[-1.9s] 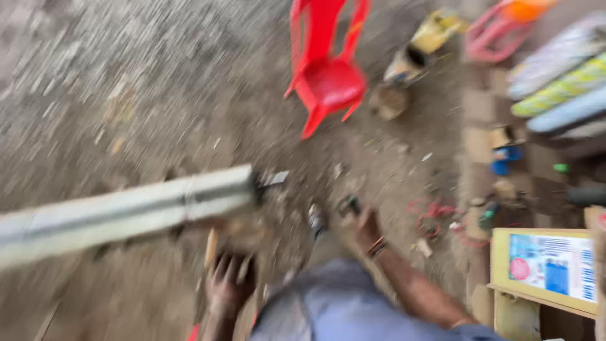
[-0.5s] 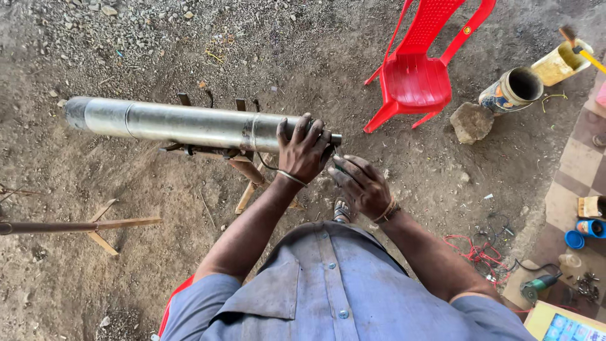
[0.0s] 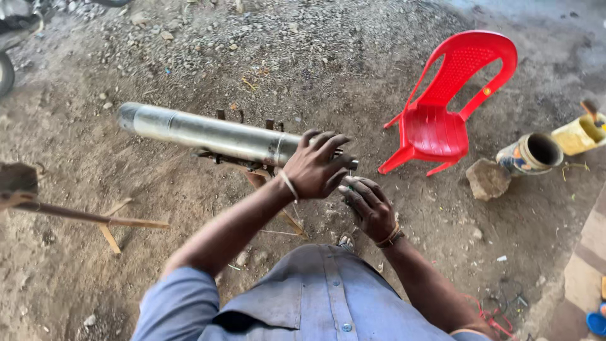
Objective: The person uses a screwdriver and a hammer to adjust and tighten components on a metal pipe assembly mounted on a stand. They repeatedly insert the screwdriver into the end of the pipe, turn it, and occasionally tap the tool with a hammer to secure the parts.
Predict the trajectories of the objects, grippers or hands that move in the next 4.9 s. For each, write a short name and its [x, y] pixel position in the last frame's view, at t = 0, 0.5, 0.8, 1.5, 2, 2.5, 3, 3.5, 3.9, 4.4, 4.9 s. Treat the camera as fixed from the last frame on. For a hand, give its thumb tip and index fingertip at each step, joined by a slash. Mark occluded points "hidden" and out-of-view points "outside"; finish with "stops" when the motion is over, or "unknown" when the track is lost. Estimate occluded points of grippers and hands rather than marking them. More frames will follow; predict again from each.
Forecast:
green-handled screwdriver: [350, 188] [347, 184] [344, 182] [339, 178] [343, 165] [346, 154] [344, 149] [341, 153] [339, 162] stops
left hand: [346, 173]/[355, 159] [315, 265]/[335, 243] [266, 320]/[291, 270] [317, 190]/[334, 143] [326, 180]/[330, 157] [322, 183]/[330, 160] [318, 182]/[327, 156] [318, 183]/[322, 147] [319, 183]/[320, 144] [313, 179]/[319, 148] [310, 184]/[319, 150]
right hand: [347, 197]/[343, 186] [313, 202]/[311, 193] [324, 194]/[323, 184] [333, 197]/[331, 186] [330, 194]/[334, 184] [343, 138]/[340, 147] [344, 123]/[338, 123] [341, 117]/[336, 127] [333, 140]/[330, 147] [337, 160]/[333, 146] [322, 151]/[326, 158]

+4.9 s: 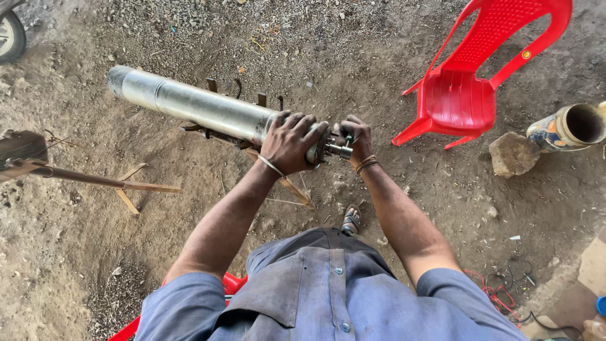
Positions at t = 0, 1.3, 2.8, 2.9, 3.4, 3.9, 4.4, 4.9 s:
green-handled screwdriver: [348, 140] [339, 179] [339, 184] [340, 181] [340, 183] [335, 166] hidden hidden
left hand: [316, 159]/[326, 122] [319, 156]/[328, 122] [337, 155]/[343, 141] [338, 156]/[341, 141] [329, 150]/[338, 139] [327, 149]/[331, 137] [324, 151]/[330, 140] [327, 155]/[329, 140]
right hand: [331, 122]/[335, 130] [327, 182]/[325, 187] [347, 170]/[341, 163] [354, 165]/[351, 153] [349, 148]/[341, 145] [342, 147]/[342, 139] [339, 145]/[342, 132] [339, 156]/[337, 144]

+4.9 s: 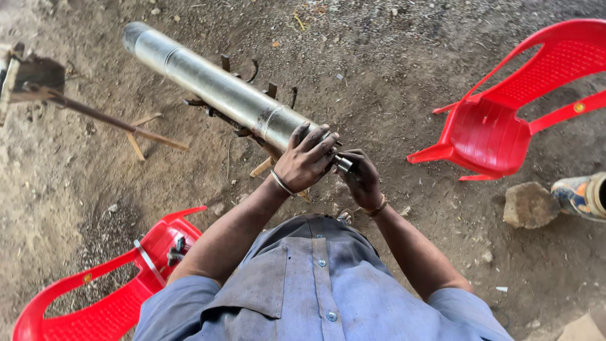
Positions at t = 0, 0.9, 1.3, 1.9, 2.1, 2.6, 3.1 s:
left hand: [329, 166]/[335, 151] [333, 168]/[329, 154] [338, 165]/[344, 164] [333, 161]/[338, 158] [334, 165]/[337, 161] stops
right hand: [341, 169]/[343, 156] [349, 158]/[340, 153] [362, 148]/[343, 149] [356, 154]/[344, 149] [359, 158]/[344, 149] [345, 158]/[344, 152] [346, 174]/[349, 166]

